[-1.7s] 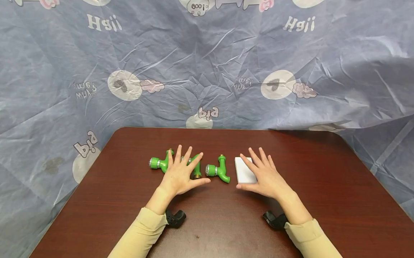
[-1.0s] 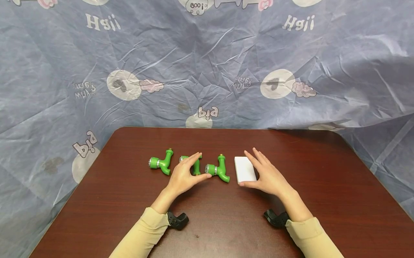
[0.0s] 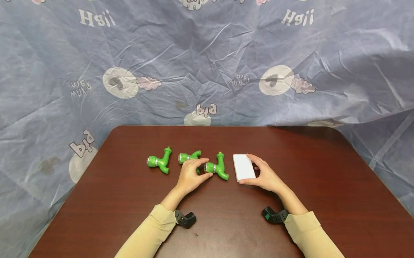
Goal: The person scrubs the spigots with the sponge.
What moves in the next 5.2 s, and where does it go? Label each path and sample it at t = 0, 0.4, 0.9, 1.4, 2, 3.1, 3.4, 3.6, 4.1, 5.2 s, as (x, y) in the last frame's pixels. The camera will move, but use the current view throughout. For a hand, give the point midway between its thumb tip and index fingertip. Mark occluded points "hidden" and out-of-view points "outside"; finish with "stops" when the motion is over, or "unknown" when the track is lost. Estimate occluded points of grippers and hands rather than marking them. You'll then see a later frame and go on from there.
green spigot: (218, 168) (218, 169) (218, 168) (214, 160) (214, 161) (212, 161) (219, 160) (213, 164) (219, 162) (218, 161)
white rectangular sponge: (244, 168) (244, 167) (244, 164) (243, 160) (236, 156) (226, 161) (237, 150) (226, 159) (232, 154) (233, 156)
right hand: (249, 168) (247, 169) (247, 167) (249, 164) (243, 162) (237, 168) (245, 160) (238, 166) (242, 162) (245, 164)

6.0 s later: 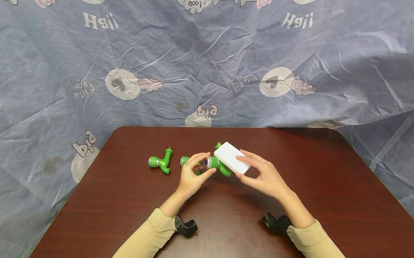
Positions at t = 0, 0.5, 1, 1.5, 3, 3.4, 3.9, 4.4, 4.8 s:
green spigot: (218, 164) (217, 165) (218, 166) (218, 167) (207, 158) stops
left hand: (217, 162) (218, 163) (220, 165) (221, 167) (211, 160) stops

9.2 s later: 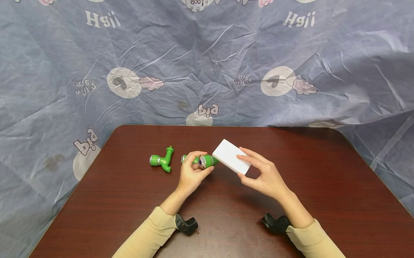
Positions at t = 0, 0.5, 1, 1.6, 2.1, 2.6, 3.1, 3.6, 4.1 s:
green spigot: (212, 161) (215, 165) (218, 166) (219, 165) (218, 166) (219, 163) (222, 162) (221, 157) (220, 156)
white rectangular sponge: (232, 157) (231, 157) (230, 158) (232, 157) (230, 159) (232, 157) (234, 155) (238, 151) (239, 150)

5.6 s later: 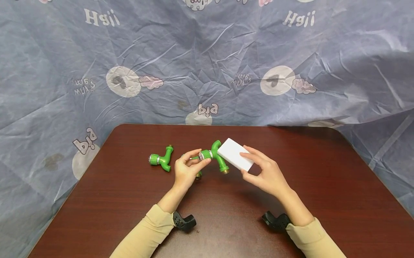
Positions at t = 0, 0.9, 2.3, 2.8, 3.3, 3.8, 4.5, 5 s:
green spigot: (215, 154) (207, 153) (205, 160) (205, 160) (207, 161) (208, 161) (214, 158) (215, 156)
white rectangular sponge: (235, 155) (227, 162) (232, 158) (225, 163) (223, 163) (238, 153) (234, 160) (237, 157)
left hand: (210, 155) (207, 154) (210, 155) (213, 159) (216, 161) (214, 159) (211, 157) (209, 156)
right hand: (247, 163) (239, 171) (245, 167) (238, 172) (237, 171) (248, 162) (243, 166) (247, 163)

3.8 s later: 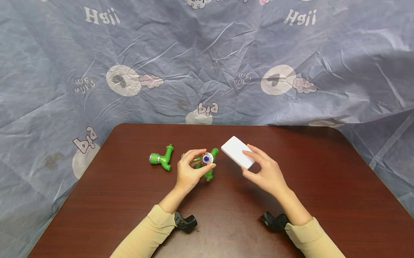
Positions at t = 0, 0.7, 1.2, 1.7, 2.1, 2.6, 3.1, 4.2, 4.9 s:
green spigot: (209, 161) (215, 158) (216, 156) (217, 153) (217, 156) (215, 156) (212, 154) (216, 155) (210, 150)

